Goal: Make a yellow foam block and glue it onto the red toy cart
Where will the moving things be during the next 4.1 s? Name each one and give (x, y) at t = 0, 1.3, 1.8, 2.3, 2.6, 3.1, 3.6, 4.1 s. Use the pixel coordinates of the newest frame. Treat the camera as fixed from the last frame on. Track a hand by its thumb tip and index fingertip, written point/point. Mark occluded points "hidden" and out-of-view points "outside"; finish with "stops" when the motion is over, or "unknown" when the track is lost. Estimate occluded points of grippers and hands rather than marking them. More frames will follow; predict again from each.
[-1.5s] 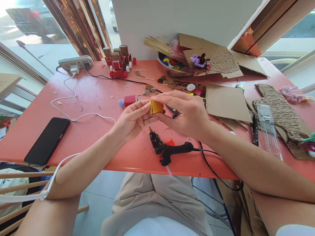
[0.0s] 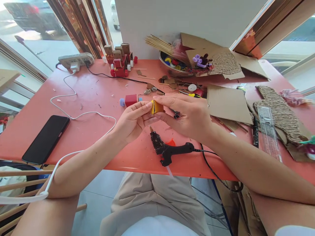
yellow foam block: (157, 107) (157, 108) (159, 112) (158, 112) (157, 112) (158, 114) (163, 120) (165, 119)
left hand: (153, 103)/(150, 104) (159, 100)/(150, 108) (165, 109)/(149, 107) (163, 111)/(154, 106) (161, 112)/(158, 110) (156, 108)/(156, 112) (158, 111)/(160, 116) (160, 118)/(161, 114)
right hand: (154, 112)/(147, 104) (154, 112)/(148, 104) (157, 116)/(149, 109) (156, 116)/(148, 109) (155, 116)/(146, 109) (156, 116)/(145, 111) (161, 117)/(155, 124) (165, 116)/(155, 118)

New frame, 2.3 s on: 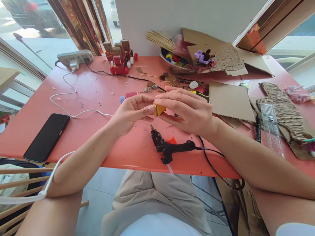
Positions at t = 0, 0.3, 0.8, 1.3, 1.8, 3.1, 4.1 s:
yellow foam block: (159, 109) (158, 110) (158, 112) (164, 117) (165, 117) (146, 98) (151, 105)
black hot glue gun: (168, 147) (168, 147) (168, 147) (168, 147) (168, 147) (260, 119) (221, 108)
left hand: (164, 108)/(155, 104) (162, 109)/(159, 108) (156, 106)/(157, 109) (158, 109)/(161, 114) (160, 116)/(162, 112) (144, 96)/(144, 91) (149, 105)/(144, 100)
right hand: (156, 113)/(148, 106) (155, 114)/(147, 107) (157, 113)/(146, 108) (162, 114)/(155, 122) (166, 114)/(155, 116) (220, 137)/(201, 120) (262, 103)/(183, 125)

